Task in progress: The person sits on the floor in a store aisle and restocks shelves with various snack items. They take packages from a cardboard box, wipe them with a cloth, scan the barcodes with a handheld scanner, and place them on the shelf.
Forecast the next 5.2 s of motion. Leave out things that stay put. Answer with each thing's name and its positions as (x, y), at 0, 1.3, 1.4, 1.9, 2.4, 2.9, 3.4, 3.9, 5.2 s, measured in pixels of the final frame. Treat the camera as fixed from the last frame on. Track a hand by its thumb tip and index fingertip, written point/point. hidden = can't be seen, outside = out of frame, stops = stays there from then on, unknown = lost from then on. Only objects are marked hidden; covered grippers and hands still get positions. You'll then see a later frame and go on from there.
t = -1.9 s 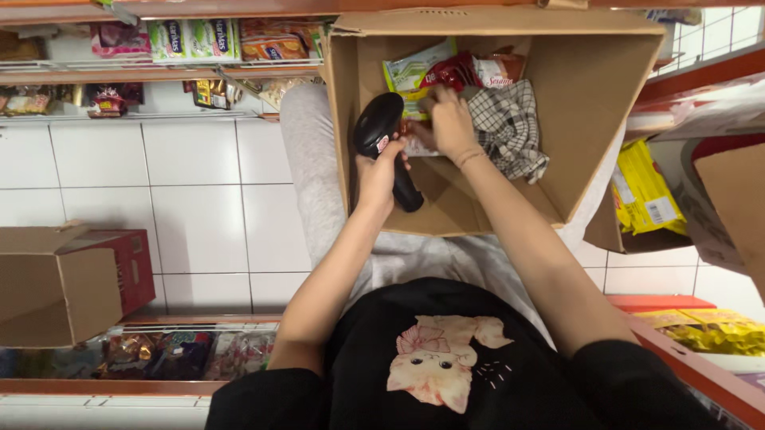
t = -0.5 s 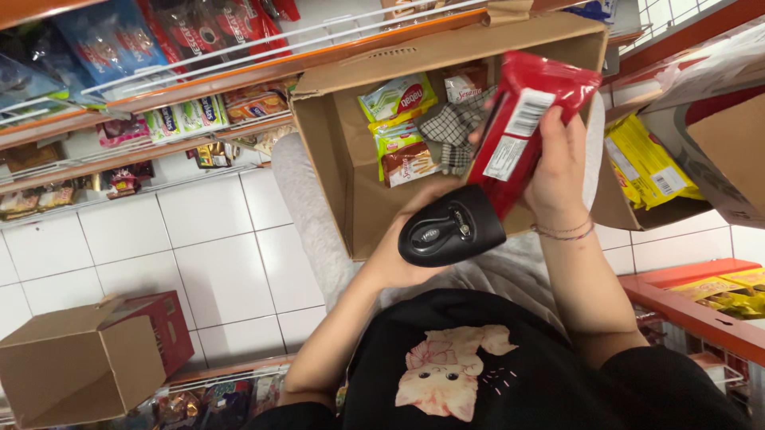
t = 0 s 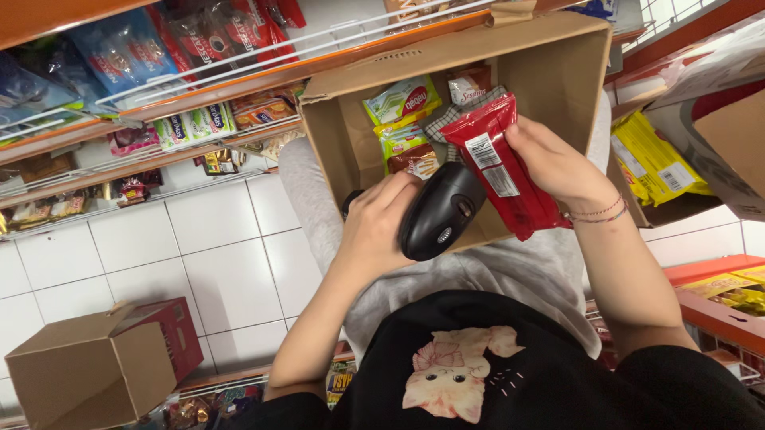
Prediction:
black handheld barcode scanner: (440, 211) (399, 165) (377, 156) (267, 153) (307, 233) (210, 206) (186, 158) (128, 130) outside
red Zyluc chocolate stick pack: (502, 165) (466, 170) (458, 164) (383, 145) (320, 60) outside outside outside outside
left hand: (435, 235)/(419, 195) (423, 214)/(410, 165) (407, 209)/(393, 159) (320, 199)/(294, 134) (342, 262)/(300, 176) (258, 218)/(196, 160) (220, 173)/(167, 113) (169, 143)/(94, 80) (15, 156)/outside
right hand: (508, 131)/(482, 131) (446, 200)/(445, 150) (439, 202)/(439, 172) (413, 213)/(406, 186) (354, 153)/(341, 132) (259, 111)/(232, 35) (201, 61)/outside (132, 1)/outside outside

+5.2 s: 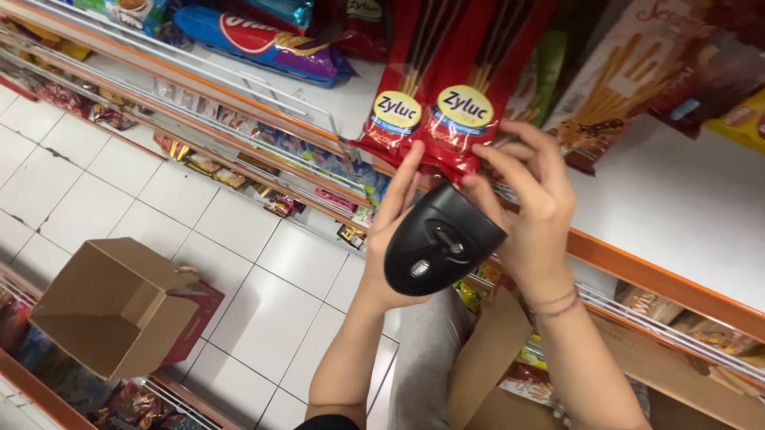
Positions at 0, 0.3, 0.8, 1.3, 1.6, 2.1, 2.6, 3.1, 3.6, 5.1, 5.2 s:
black handheld barcode scanner: (442, 240) (405, 247) (408, 222) (400, 233) (415, 247) (528, 370) (525, 355) (500, 338) (506, 338) outside outside
red Zyluc chocolate stick pack: (483, 74) (479, 75) (482, 78) (480, 78) (468, 117) stops
brown and white Sesame stick pack: outside outside outside outside outside outside outside outside (667, 398) outside outside
checkered cloth: hidden hidden hidden hidden hidden hidden (634, 422) outside (625, 426) stops
left hand: (455, 252)/(451, 205) (439, 242)/(416, 198) (437, 228)/(420, 183) (431, 240)/(402, 188) (447, 258)/(429, 225) (540, 403)/(539, 360) (528, 386)/(527, 376) (511, 365)/(509, 353) (518, 364)/(517, 351) outside outside
right hand: (467, 175)/(484, 147) (469, 174)/(486, 156) (461, 189)/(474, 172) (458, 188)/(479, 180) (462, 189)/(489, 179) (567, 329)/(575, 326) (559, 409)/(589, 380) (555, 406)/(567, 378) (592, 351)/(640, 360) outside outside

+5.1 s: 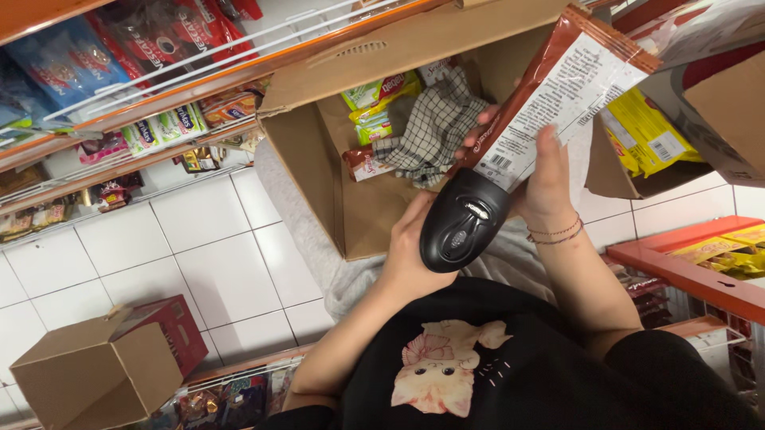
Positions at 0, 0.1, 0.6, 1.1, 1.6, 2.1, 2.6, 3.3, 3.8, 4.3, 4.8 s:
black handheld barcode scanner: (464, 221) (464, 221) (456, 228) (394, 224) (283, 203) (141, 285) outside outside (112, 109) (355, 157) (365, 145)
brown and white Sesame stick pack: (559, 98) (563, 96) (519, 96) (471, 114) (350, 183) (181, 54) outside outside outside stops
checkered cloth: (433, 131) (433, 131) (433, 131) (433, 131) (433, 131) (433, 131) (433, 131) (433, 131) (433, 131) (395, 152) (422, 143)
left hand: (462, 242)/(464, 210) (462, 242)/(464, 212) (465, 253)/(467, 211) (419, 249)/(408, 198) (330, 242)/(300, 185) (177, 308)/(97, 185) (0, 120)/outside (37, 82)/outside (177, 140)/(130, 96) (372, 179)/(355, 154) (386, 165)/(381, 162)
right hand: (553, 129)/(514, 83) (555, 126)/(506, 94) (517, 150)/(508, 83) (441, 176)/(465, 113) (366, 241)/(334, 162) (253, 175)/(222, 114) outside outside (9, 5)/outside (405, 151)/(399, 115) (433, 155)/(444, 118)

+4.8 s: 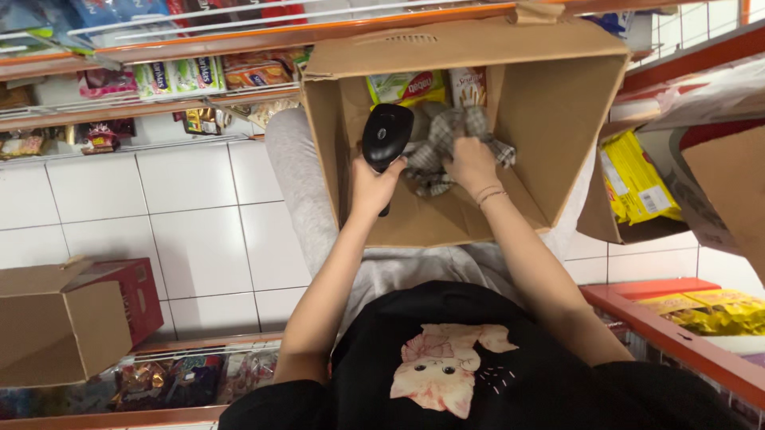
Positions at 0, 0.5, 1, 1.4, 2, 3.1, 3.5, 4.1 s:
black handheld barcode scanner: (386, 139) (426, 148) (409, 140) (421, 169) (497, 217) (477, 218) (387, 219) (127, 31)
brown and white Sesame stick pack: (469, 87) (472, 86) (480, 77) (560, 128) (745, 137) (648, 138) (459, 119) hidden
left hand: (403, 163)/(398, 158) (430, 176)/(425, 156) (424, 164)/(416, 149) (432, 203)/(428, 178) (498, 246)/(507, 214) (483, 259)/(491, 202) (410, 249)/(400, 188) (184, 77)/outside
right hand: (446, 162)/(464, 128) (459, 105)/(473, 93) (461, 93)/(493, 63) (517, 153)/(564, 102) (649, 164)/(617, 103) (510, 183)/(607, 105) (439, 178)/(482, 80) outside

